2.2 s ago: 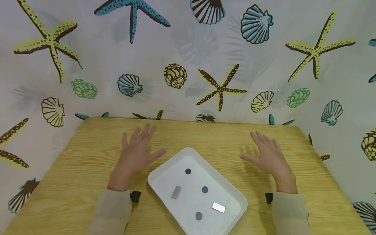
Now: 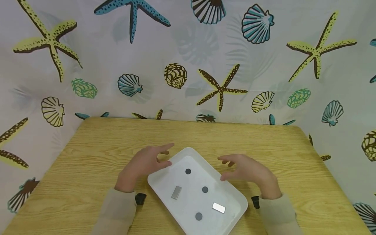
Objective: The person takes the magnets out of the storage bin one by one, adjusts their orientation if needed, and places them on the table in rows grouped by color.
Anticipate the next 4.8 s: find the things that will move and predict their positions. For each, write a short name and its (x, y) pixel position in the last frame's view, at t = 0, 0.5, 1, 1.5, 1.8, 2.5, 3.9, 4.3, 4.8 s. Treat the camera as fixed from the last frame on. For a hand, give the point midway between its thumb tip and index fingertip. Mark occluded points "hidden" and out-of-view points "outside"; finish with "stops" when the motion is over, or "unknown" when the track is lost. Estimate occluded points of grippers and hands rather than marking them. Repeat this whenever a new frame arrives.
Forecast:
white plastic tray: (197, 193) (197, 193) (197, 193) (197, 192) (197, 190) (196, 185) (190, 172) (187, 169) (184, 166)
silver rectangular magnet: (219, 208) (219, 208) (219, 208) (219, 207) (219, 203) (219, 189) (215, 173) (211, 170) (208, 166)
silver rectangular magnet: (176, 193) (176, 193) (176, 193) (176, 192) (177, 190) (177, 185) (175, 177) (173, 176) (170, 174)
left hand: (164, 151) (163, 154) (162, 157) (162, 156) (160, 155) (158, 152) (152, 149) (148, 148) (145, 147)
right hand: (207, 163) (204, 169) (204, 170) (205, 170) (206, 169) (211, 162) (217, 155) (214, 153) (209, 155)

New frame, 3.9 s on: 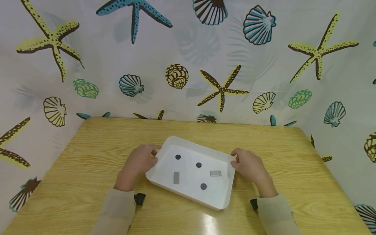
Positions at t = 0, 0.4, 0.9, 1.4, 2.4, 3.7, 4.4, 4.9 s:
white plastic tray: (192, 172) (188, 170) (185, 167) (181, 165) (176, 164) (169, 163) stops
silver rectangular magnet: (216, 173) (212, 170) (209, 167) (205, 163) (201, 162) (194, 160) stops
silver rectangular magnet: (176, 178) (174, 176) (171, 174) (168, 173) (164, 174) (157, 174) stops
left hand: (153, 149) (149, 148) (146, 147) (142, 147) (137, 151) (130, 153) stops
right hand: (218, 155) (215, 153) (211, 155) (206, 159) (204, 156) (197, 157) (201, 151) (199, 150)

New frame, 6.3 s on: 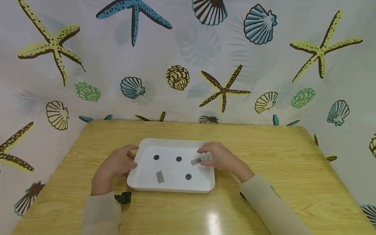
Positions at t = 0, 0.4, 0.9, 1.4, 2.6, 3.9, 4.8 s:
silver rectangular magnet: (196, 161) (196, 161) (196, 162) (196, 164) (206, 152) (226, 153) (225, 157)
right hand: (189, 154) (186, 157) (188, 159) (189, 160) (199, 150) (216, 151) (215, 154)

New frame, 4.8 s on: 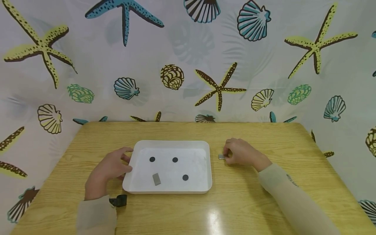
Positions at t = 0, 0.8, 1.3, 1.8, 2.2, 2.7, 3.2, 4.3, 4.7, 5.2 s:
right hand: (212, 154) (213, 154) (213, 154) (208, 148) (203, 144) (190, 145) (179, 148) (160, 157) (155, 162) (151, 170)

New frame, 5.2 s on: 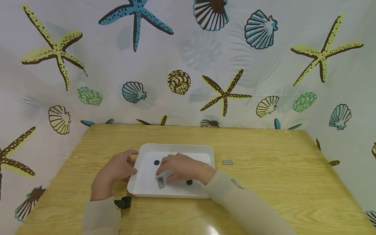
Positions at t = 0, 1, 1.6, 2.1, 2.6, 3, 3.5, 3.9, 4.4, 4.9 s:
silver rectangular magnet: (161, 182) (164, 184) (166, 183) (168, 177) (171, 166) (179, 162) (194, 157) (207, 154) (227, 154) (239, 156)
right hand: (155, 173) (160, 176) (165, 176) (166, 170) (170, 161) (176, 157) (190, 153) (201, 151) (218, 151) (228, 153)

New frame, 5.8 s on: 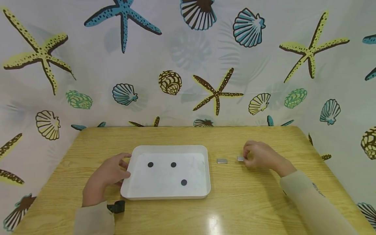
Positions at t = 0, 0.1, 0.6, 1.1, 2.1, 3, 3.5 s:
right hand: (230, 156) (230, 157) (230, 158) (231, 159) (225, 155) (207, 151) (200, 151)

